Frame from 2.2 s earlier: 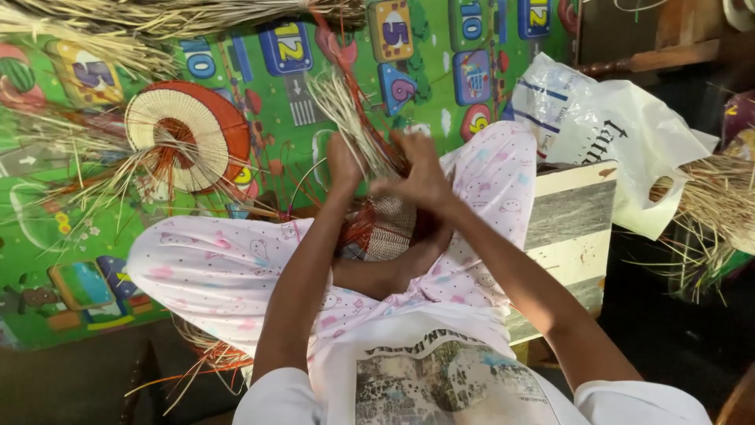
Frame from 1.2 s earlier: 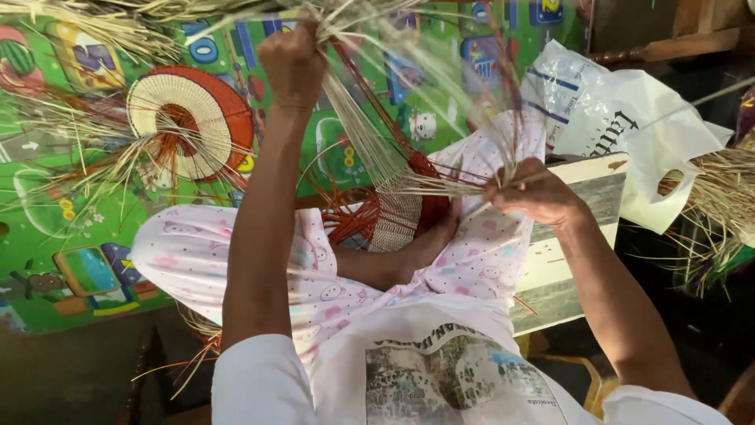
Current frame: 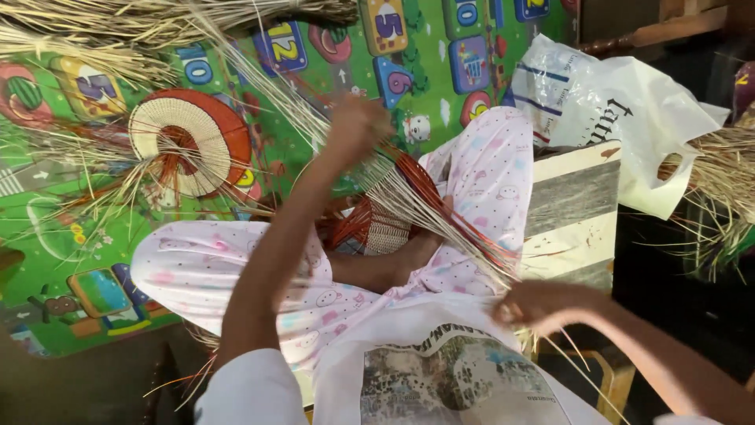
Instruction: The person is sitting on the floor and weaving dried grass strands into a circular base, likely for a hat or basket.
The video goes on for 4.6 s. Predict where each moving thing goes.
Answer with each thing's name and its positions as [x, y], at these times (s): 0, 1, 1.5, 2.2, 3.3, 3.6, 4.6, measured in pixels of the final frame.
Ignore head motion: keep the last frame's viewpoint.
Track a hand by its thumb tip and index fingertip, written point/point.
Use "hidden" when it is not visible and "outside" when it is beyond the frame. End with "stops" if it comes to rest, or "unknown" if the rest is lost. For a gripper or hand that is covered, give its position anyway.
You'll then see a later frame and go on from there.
left hand: [396, 129]/[388, 119] [393, 167]/[394, 161] [399, 150]/[388, 151] [389, 153]/[387, 143] [383, 154]/[372, 148] [403, 148]/[370, 161] [337, 223]/[345, 230]
right hand: [508, 329]/[511, 328] [404, 151]/[410, 162] [396, 152]/[402, 162] [403, 138]/[399, 147] [386, 144]/[390, 155] [406, 84]/[393, 90] [388, 152]/[389, 153]

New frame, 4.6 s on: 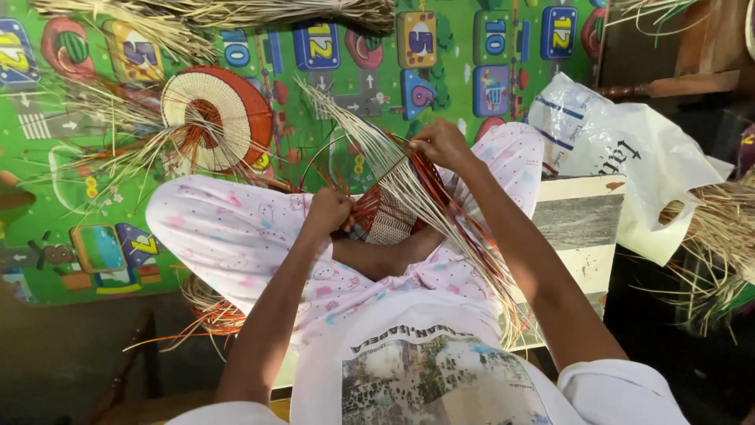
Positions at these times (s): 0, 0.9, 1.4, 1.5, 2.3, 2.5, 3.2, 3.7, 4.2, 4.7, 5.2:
left hand: [351, 205]/[357, 213] [243, 182]/[245, 184] [250, 271]/[247, 268] [257, 295]/[255, 292] [377, 184]/[379, 177] [375, 186]/[377, 183] [395, 183]/[380, 184] [389, 189]/[380, 181] [388, 178]/[379, 172] [391, 183]/[380, 170] [387, 176]/[376, 172]
right hand: [410, 146]/[411, 147] [362, 230]/[347, 215] [364, 225]/[347, 209] [361, 224]/[345, 208] [443, 142]/[398, 160] [400, 131]/[391, 126] [370, 164]/[381, 164] [369, 156]/[382, 159] [368, 160]/[379, 160] [387, 163]/[389, 159] [380, 171]/[387, 164]

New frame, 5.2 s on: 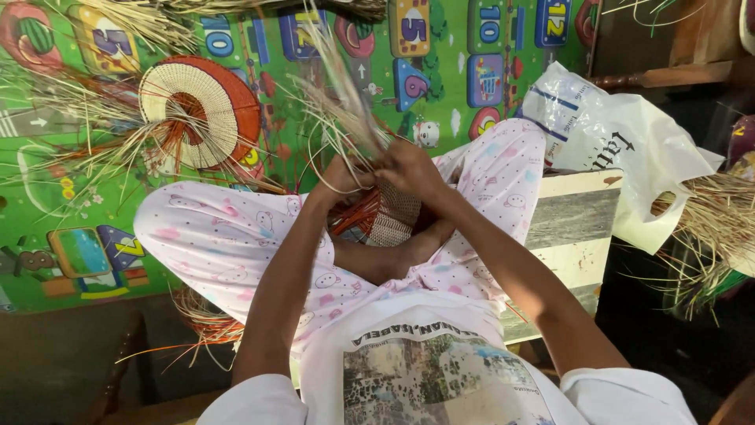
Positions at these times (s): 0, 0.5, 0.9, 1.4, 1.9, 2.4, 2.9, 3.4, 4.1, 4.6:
left hand: [385, 177]/[374, 171] [379, 179]/[378, 170] [371, 189]/[370, 174] [388, 180]/[389, 174] [394, 183]/[394, 168] [394, 181]/[392, 159] [395, 173]/[392, 161] [394, 172]/[389, 154] [401, 162]/[399, 153] [390, 157]/[398, 163]
right hand: [380, 173]/[387, 165] [392, 172]/[398, 169] [375, 155]/[384, 151] [387, 152]/[393, 149] [385, 158]/[393, 156] [398, 157]/[399, 154] [382, 153]/[389, 150] [399, 152]/[401, 152] [397, 158]/[405, 157] [396, 158]/[403, 156]

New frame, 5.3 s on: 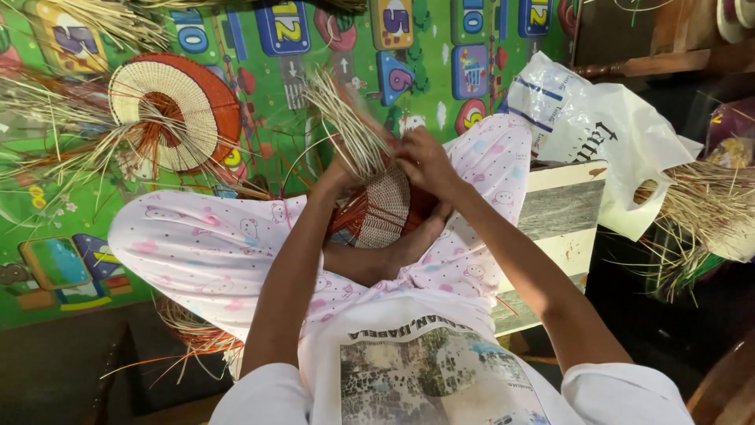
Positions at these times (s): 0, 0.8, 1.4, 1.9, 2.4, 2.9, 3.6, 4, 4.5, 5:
left hand: [384, 151]/[386, 155] [388, 161]/[389, 156] [388, 162]/[384, 154] [392, 166]/[391, 155] [390, 158]/[396, 153] [402, 164]/[391, 155] [412, 159]/[392, 142] [401, 155]/[389, 145] [399, 149]/[384, 137] [339, 123]/[333, 128]
right hand: [394, 158]/[396, 156] [391, 147]/[392, 145] [382, 141]/[389, 132] [372, 136]/[375, 129] [391, 136]/[392, 131] [385, 141]/[396, 136] [395, 137]/[397, 130] [392, 135]/[392, 134] [400, 132]/[399, 135] [385, 168]/[400, 159]

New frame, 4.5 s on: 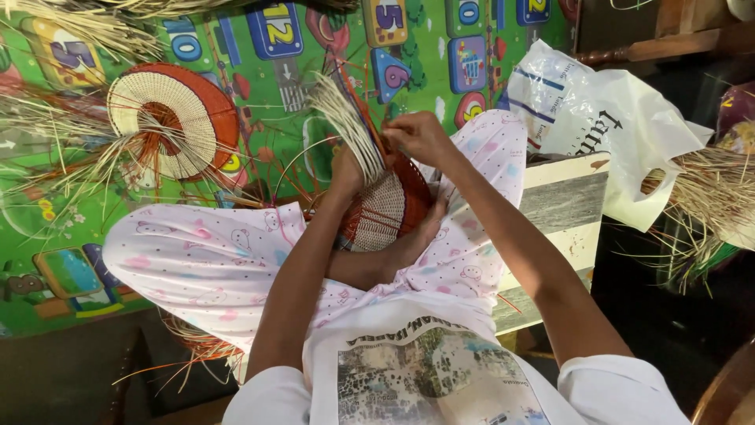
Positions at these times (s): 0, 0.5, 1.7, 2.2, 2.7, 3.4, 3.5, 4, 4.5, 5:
left hand: [387, 151]/[373, 139] [326, 127]/[320, 132] [163, 24]/[171, 7] [329, 78]/[306, 51] [368, 140]/[364, 147] [384, 160]/[390, 149] [386, 159]/[389, 153] [383, 142]/[378, 143] [382, 142]/[376, 132] [368, 145]/[362, 138]
right hand: [384, 135]/[384, 138] [370, 172]/[387, 162] [487, 258]/[484, 233] [534, 375]/[525, 375] [397, 136]/[401, 147] [448, 96]/[446, 95] [401, 138]/[403, 145] [396, 144]/[396, 147] [405, 109]/[397, 118] [389, 132]/[397, 145]

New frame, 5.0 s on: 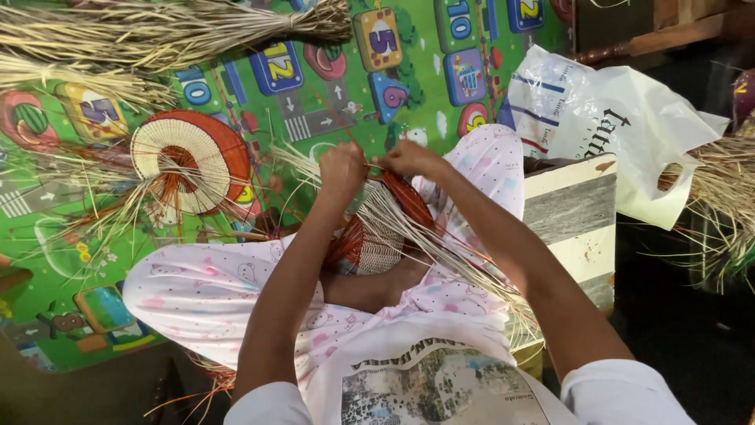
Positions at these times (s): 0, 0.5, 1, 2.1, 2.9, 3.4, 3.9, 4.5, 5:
red and cream woven grass base with loose strands: [377, 228] [377, 228] [372, 232] [366, 241] [366, 243] [370, 235] [376, 247] [380, 230] [364, 239]
left hand: [364, 173]/[357, 166] [382, 172]/[361, 179] [381, 169]/[378, 150] [325, 229]/[320, 231] [326, 262]/[329, 268] [323, 261]/[326, 264] [265, 273]/[258, 268] [222, 298]/[229, 294] [307, 354]/[308, 362]
right hand: [380, 160]/[389, 172] [359, 115]/[359, 129] [396, 22]/[383, 30] [347, 221]/[344, 222] [331, 207]/[344, 207] [350, 274]/[330, 261] [352, 276]/[329, 261] [353, 275]/[332, 263] [362, 175]/[355, 171]

